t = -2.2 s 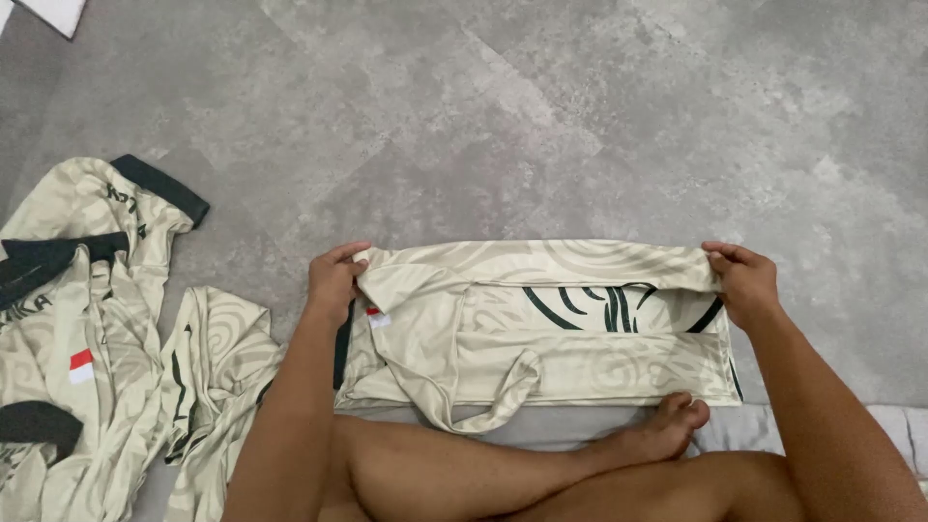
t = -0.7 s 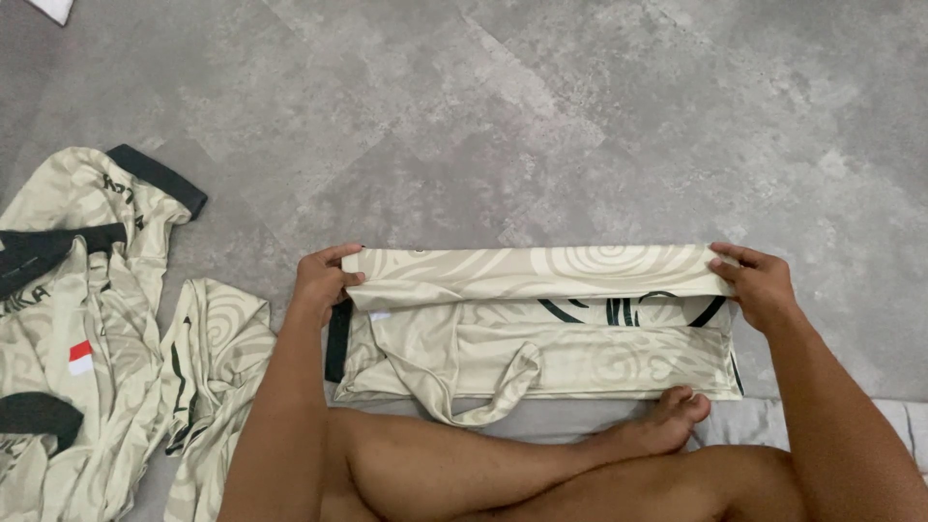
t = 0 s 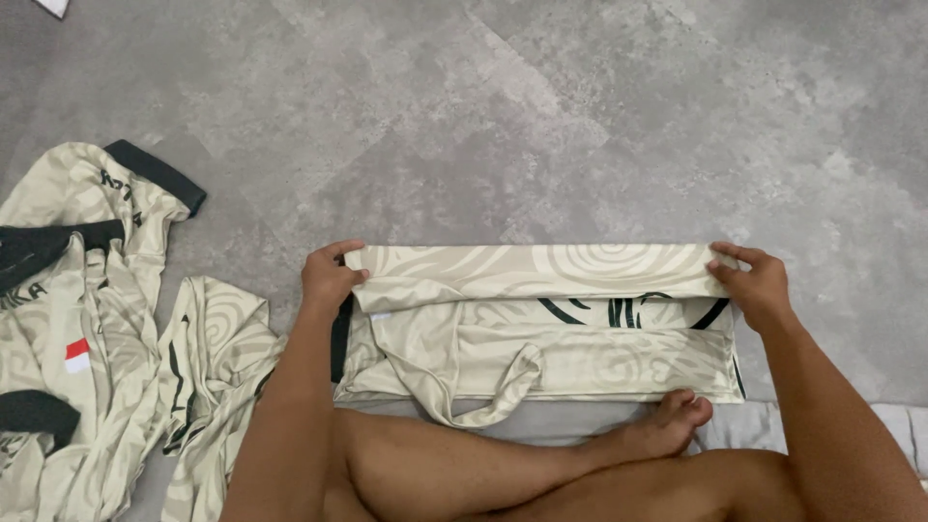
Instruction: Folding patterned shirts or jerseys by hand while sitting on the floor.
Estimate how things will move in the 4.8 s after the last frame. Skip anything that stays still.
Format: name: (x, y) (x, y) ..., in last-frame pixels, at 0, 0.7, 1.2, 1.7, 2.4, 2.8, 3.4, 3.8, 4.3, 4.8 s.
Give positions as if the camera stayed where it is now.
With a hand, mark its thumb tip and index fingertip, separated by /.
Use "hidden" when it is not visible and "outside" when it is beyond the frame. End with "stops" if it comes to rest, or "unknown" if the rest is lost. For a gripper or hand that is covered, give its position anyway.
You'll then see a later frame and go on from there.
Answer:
left hand: (367, 273)/(362, 246) (428, 281)/(430, 264) (377, 250)/(374, 237) (373, 242)/(370, 246) (474, 295)/(454, 248) (469, 313)/(460, 259) (467, 306)/(457, 257) (339, 252)/(352, 230) (354, 258)/(362, 243) (353, 247)/(351, 238)
right hand: (708, 263)/(714, 249) (642, 292)/(639, 259) (682, 266)/(685, 236) (712, 246)/(708, 250) (616, 280)/(620, 239) (633, 291)/(634, 250) (655, 287)/(658, 249) stops

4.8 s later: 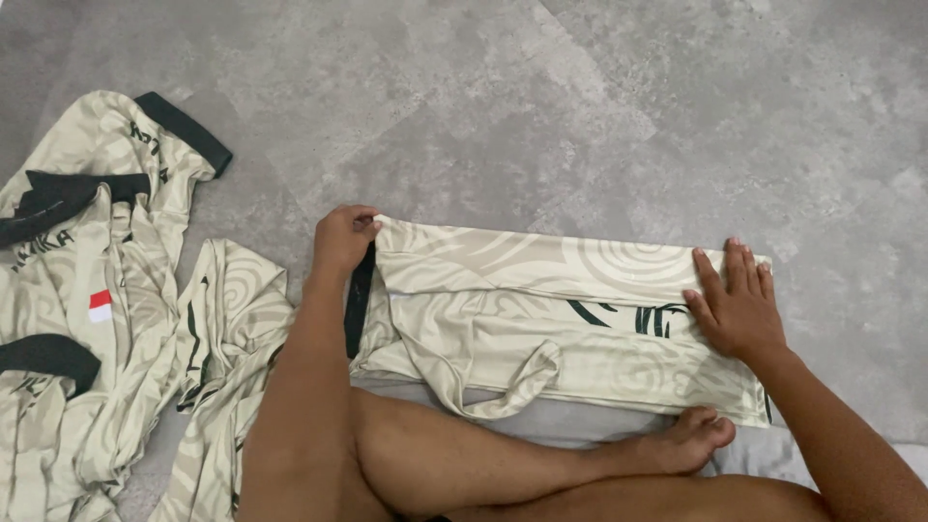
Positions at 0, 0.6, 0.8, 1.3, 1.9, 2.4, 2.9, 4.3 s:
left hand: (379, 222)/(378, 213) (381, 227)/(388, 222) (373, 224)/(385, 221) (377, 222)/(387, 217) (360, 230)/(375, 224) (368, 228)/(375, 222) (370, 230)/(381, 218) (395, 225)/(379, 211)

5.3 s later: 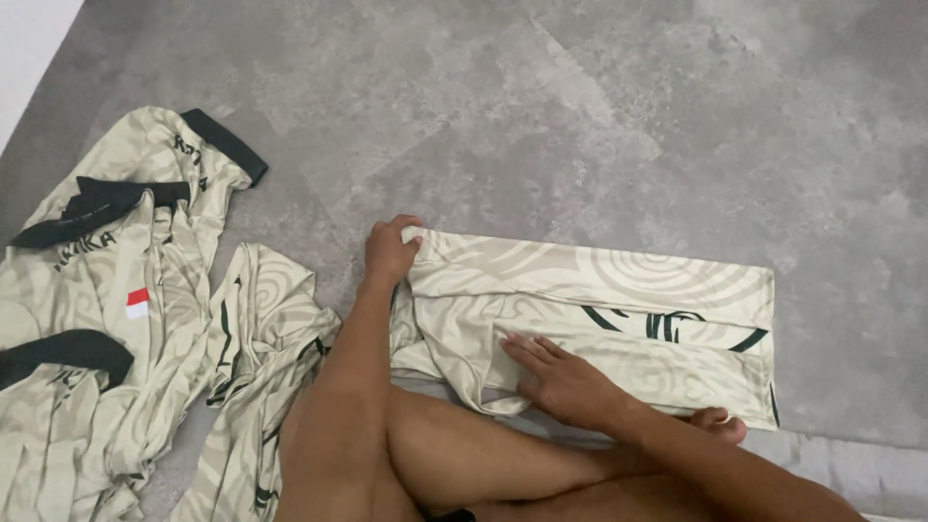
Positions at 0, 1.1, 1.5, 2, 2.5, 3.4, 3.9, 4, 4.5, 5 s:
left hand: (420, 241)/(418, 225) (418, 241)/(421, 226) (425, 232)/(421, 227) (441, 251)/(436, 255) (436, 257)/(432, 249) (430, 256)/(425, 249) (425, 246)/(420, 235) (423, 238)/(423, 245) (420, 236)/(421, 237) (424, 233)/(423, 236)
right hand: (531, 401)/(523, 386) (716, 309)/(741, 334) (718, 315)/(712, 303) (739, 308)/(732, 307) (681, 306)/(681, 293) (741, 303)/(742, 297) (765, 285)/(780, 283) (761, 290)/(785, 275) (786, 289)/(779, 294) (794, 296)/(772, 282)

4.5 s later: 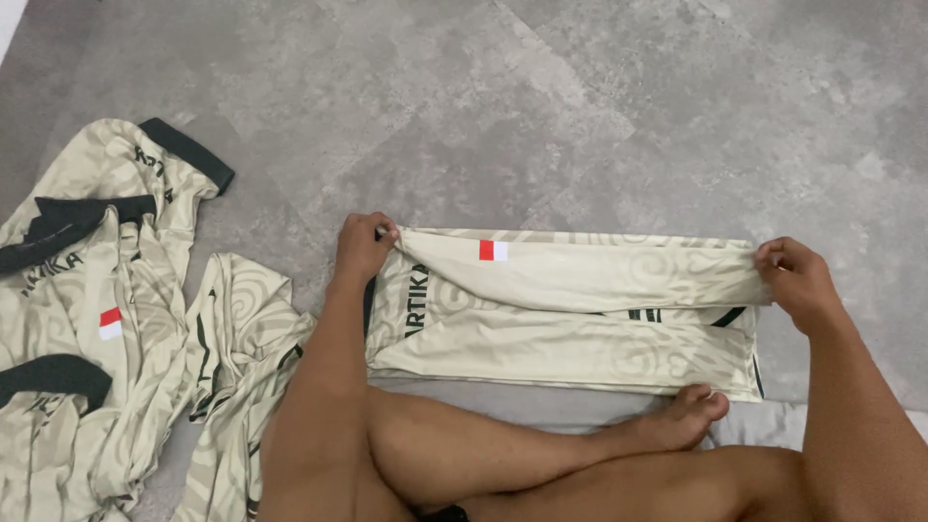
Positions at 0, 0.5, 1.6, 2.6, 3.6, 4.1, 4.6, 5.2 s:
left hand: (394, 232)/(395, 233) (396, 229)/(396, 232) (481, 273)/(459, 226) (463, 265)/(430, 222) (448, 262)/(422, 220) (520, 281)/(518, 223) (718, 287)/(752, 279) (748, 269)/(758, 268)
right hand: (762, 259)/(756, 265) (770, 265)/(748, 253) (626, 278)/(636, 242) (666, 269)/(690, 237) (688, 254)/(711, 230) (794, 340)/(798, 321) (746, 367)/(777, 350) (753, 357)/(762, 344)

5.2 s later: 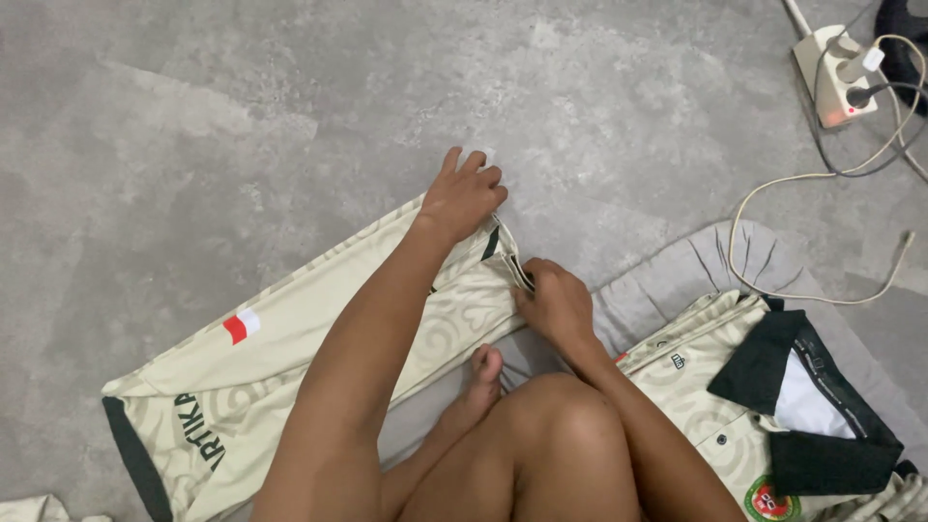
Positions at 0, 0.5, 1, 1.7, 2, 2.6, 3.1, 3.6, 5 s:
cream swirl-patterned long-sleeve jersey: (326, 355) (317, 358) (310, 355) (310, 357) (308, 359) (310, 356) (337, 323) (327, 329) (333, 310)
left hand: (485, 206)/(494, 200) (452, 203)/(443, 212) (429, 222)/(424, 230) (410, 240)/(421, 237) (413, 226)/(432, 214) (438, 229)/(448, 227) (443, 193)/(448, 191) (415, 196)/(412, 187) (291, 281)/(257, 266)
right hand: (519, 293)/(523, 274) (505, 303)/(492, 294) (488, 310)/(477, 314) (478, 325)/(469, 326) (518, 307)/(490, 286) (490, 306)/(495, 291) (509, 269)/(511, 250) (492, 305)/(468, 285) (341, 389)/(314, 368)

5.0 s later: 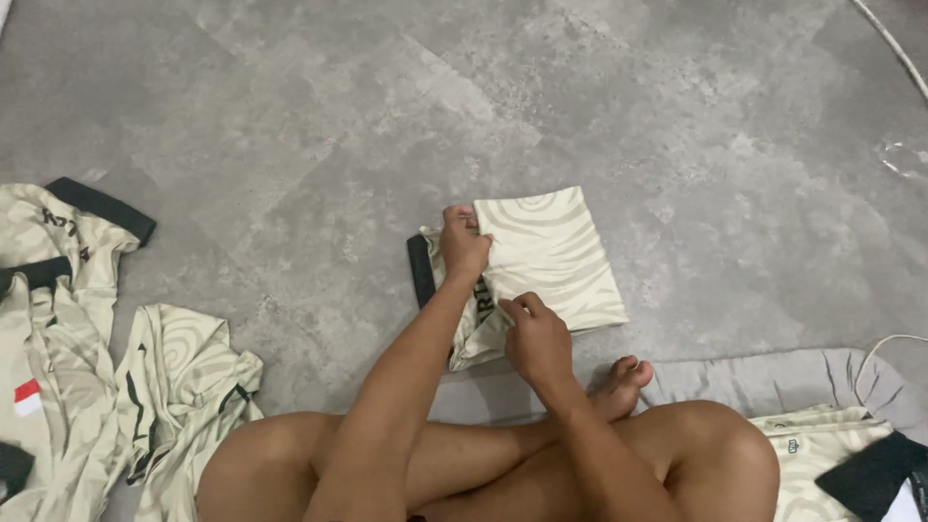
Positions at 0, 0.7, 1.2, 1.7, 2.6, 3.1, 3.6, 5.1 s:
cream swirl-patterned long-sleeve jersey: (525, 270) (491, 278) (490, 277) (485, 278) (486, 279) (487, 278) (480, 239) (481, 249)
left hand: (489, 237)/(469, 215) (418, 264)/(394, 244) (411, 256)/(389, 241) (405, 254)/(391, 244) (399, 244)/(390, 243) (397, 243)/(389, 243) (403, 283)/(393, 284) (404, 319)/(421, 300)
right hand: (519, 330)/(503, 305) (459, 353)/(443, 334) (450, 360)/(437, 345) (433, 356)/(432, 354) (432, 370)/(437, 364) (438, 370)/(435, 362) (530, 321)/(520, 318) (553, 299)/(562, 282)

